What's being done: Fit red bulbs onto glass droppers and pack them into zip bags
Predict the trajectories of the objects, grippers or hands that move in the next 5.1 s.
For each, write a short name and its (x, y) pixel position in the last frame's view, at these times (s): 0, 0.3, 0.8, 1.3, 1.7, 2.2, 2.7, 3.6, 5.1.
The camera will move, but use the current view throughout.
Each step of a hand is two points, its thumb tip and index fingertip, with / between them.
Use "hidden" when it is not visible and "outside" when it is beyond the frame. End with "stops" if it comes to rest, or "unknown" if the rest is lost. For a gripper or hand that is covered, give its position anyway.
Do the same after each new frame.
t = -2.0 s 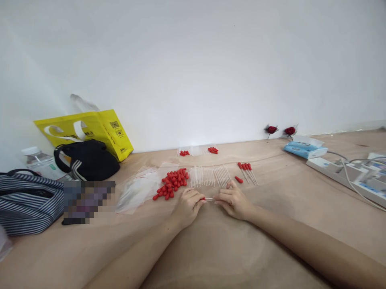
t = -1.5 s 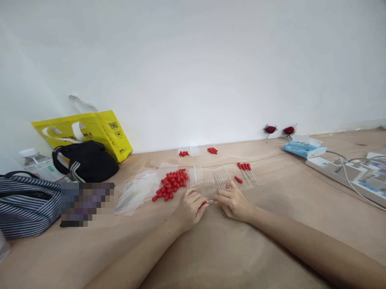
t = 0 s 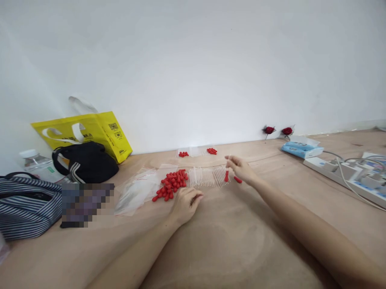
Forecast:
red rubber bulb: (227, 176) (234, 165) (236, 168) stops
glass dropper tube: (229, 166) (240, 162) hidden hidden hidden hidden hidden (244, 179) (244, 179)
red rubber bulb: (238, 180) (238, 180) (238, 180) (238, 180) (238, 180) (238, 180) (224, 184) (200, 192) (203, 204)
glass dropper tube: hidden hidden hidden hidden hidden hidden (227, 172) (211, 191) (212, 203)
left hand: (202, 197)/(204, 197) (200, 196)/(205, 196) (203, 200)/(205, 202) (203, 200)/(205, 202) (200, 197)/(206, 197) (208, 205)/(212, 201) (211, 207)/(224, 204) (202, 195)/(199, 192) (207, 205)/(208, 209)
right hand: (227, 162)/(225, 165) (236, 160)/(236, 160) (243, 177)/(238, 180) (237, 176)/(239, 176) (228, 183)/(233, 184) (228, 171)/(230, 169) (228, 172)/(228, 170) (218, 196)/(214, 196) (215, 204)/(213, 207)

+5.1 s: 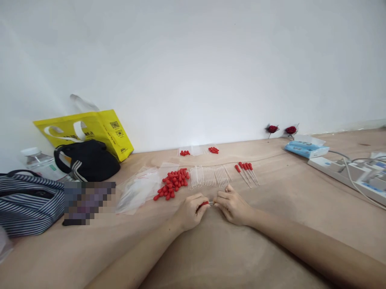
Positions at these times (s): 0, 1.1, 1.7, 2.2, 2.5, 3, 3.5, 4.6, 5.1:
red rubber bulb: (204, 204) (238, 168) hidden hidden hidden (238, 168) stops
glass dropper tube: (213, 203) (244, 176) hidden hidden hidden hidden (246, 179) stops
red rubber bulb: hidden hidden hidden hidden hidden (172, 178) (194, 187) (203, 195) (200, 197)
glass dropper tube: hidden hidden hidden (227, 173) (226, 172) (225, 184) (220, 191) (214, 195) (213, 199)
left hand: (209, 204)/(210, 209) (200, 196)/(201, 190) (197, 194)/(198, 193) (176, 179)/(173, 178) (177, 178)/(174, 177) (178, 176)/(174, 178) (191, 190)/(196, 188) (205, 196)/(209, 197) (205, 197)/(208, 198)
right hand: (217, 204)/(214, 207) (246, 176)/(245, 176) (231, 171)/(232, 170) (232, 174)/(231, 172) (231, 173)/(230, 171) (230, 188)/(224, 184) (226, 194)/(224, 195) (221, 200)/(220, 202) (218, 205)/(219, 208)

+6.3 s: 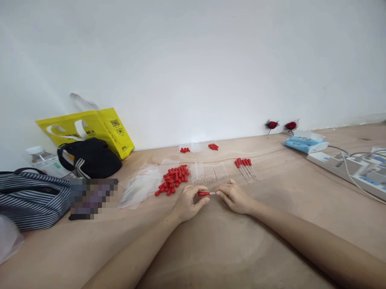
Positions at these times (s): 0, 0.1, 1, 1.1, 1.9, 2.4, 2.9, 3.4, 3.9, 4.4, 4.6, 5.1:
red rubber bulb: (204, 193) (205, 193) (233, 163) (233, 163) hidden hidden (234, 163) stops
glass dropper tube: (214, 193) (215, 192) (238, 170) (238, 170) hidden hidden (239, 173) stops
glass dropper tube: hidden hidden hidden hidden (223, 170) (223, 170) (223, 183) (217, 194) (217, 193) (216, 194) (215, 194) (214, 199)
left hand: (208, 198)/(209, 193) (207, 197)/(209, 193) (202, 195)/(201, 176) (202, 195)/(202, 178) (188, 182)/(187, 181) (174, 181)/(175, 181) (205, 194)/(207, 194) (208, 196)/(212, 195) (208, 195)/(212, 195) (207, 195)/(212, 192) (207, 194)/(211, 193) (207, 199)/(211, 203)
right hand: (217, 193)/(216, 197) (218, 192)/(217, 196) (238, 169)/(237, 168) (238, 169)/(236, 168) (222, 168)/(227, 172) (223, 166)/(226, 172) (228, 187)/(223, 185) (223, 195)/(217, 194) (223, 195)/(218, 194) (221, 198)/(218, 199) (220, 199)/(217, 200) (220, 201)/(217, 204)

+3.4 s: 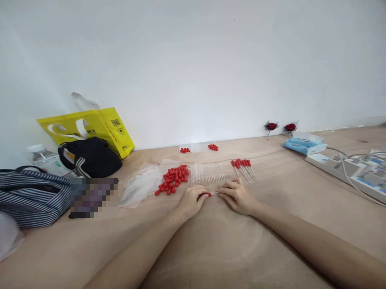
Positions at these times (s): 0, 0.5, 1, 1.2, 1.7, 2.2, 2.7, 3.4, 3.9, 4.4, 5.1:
red rubber bulb: (206, 194) (207, 193) (206, 193) (205, 193) (206, 199) (205, 200) (206, 200) (208, 200) (209, 200) (220, 168) (234, 163)
glass dropper tube: (217, 193) (217, 192) (215, 194) (214, 194) (214, 199) (214, 200) (213, 200) (215, 199) (216, 200) (229, 174) hidden
left hand: (208, 195)/(212, 195) (207, 194)/(212, 195) (207, 195)/(212, 192) (206, 194)/(210, 192) (207, 198)/(211, 202) (208, 201)/(211, 204) (207, 200)/(211, 204) (208, 202)/(213, 202) (208, 202)/(213, 204) (204, 197)/(205, 184) (201, 196)/(202, 190)
right hand: (223, 195)/(217, 194) (223, 195)/(217, 194) (220, 197)/(217, 199) (219, 198)/(216, 200) (220, 201)/(216, 204) (218, 201)/(215, 205) (214, 200)/(214, 203) (218, 201)/(217, 202) (217, 200)/(219, 205) (230, 177)/(226, 176) (235, 167)/(236, 167)

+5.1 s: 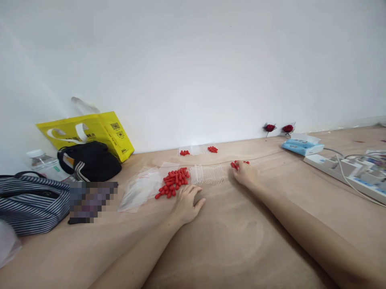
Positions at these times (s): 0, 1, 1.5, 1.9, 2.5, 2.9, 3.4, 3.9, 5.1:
glass dropper tube: hidden hidden (220, 189) (219, 199) (218, 198) (217, 196) (215, 199) (214, 203) (218, 204)
left hand: (202, 199)/(202, 193) (186, 182)/(189, 181) (200, 204)/(208, 206) (210, 204)/(210, 197) (207, 200)/(211, 200) (207, 199)/(211, 198) (206, 196)/(210, 199) (208, 201)/(210, 206) (211, 209)/(214, 202)

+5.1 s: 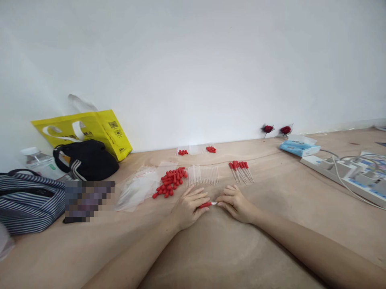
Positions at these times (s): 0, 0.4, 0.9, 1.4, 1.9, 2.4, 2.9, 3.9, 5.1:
red rubber bulb: (205, 205) (206, 207) (206, 206) (223, 169) (228, 165) hidden hidden (227, 166) (227, 166)
glass dropper tube: (215, 204) (215, 206) (213, 206) (231, 176) hidden hidden hidden (233, 176) (233, 176)
glass dropper tube: hidden hidden hidden hidden hidden (217, 173) (216, 172) (214, 197) (210, 200)
left hand: (208, 209)/(211, 202) (209, 209)/(212, 209) (207, 208)/(211, 209) (202, 200)/(203, 186) (202, 201)/(204, 198) (188, 187)/(188, 187) (182, 175)/(181, 175) (196, 206)/(199, 203) (201, 202)/(205, 202)
right hand: (219, 204)/(216, 206) (219, 206)/(215, 208) (217, 207)/(214, 208) (231, 178)/(227, 174) (232, 175)/(228, 173) (218, 172)/(222, 174) (218, 171)/(220, 175) (222, 198)/(221, 196) (216, 203)/(216, 207)

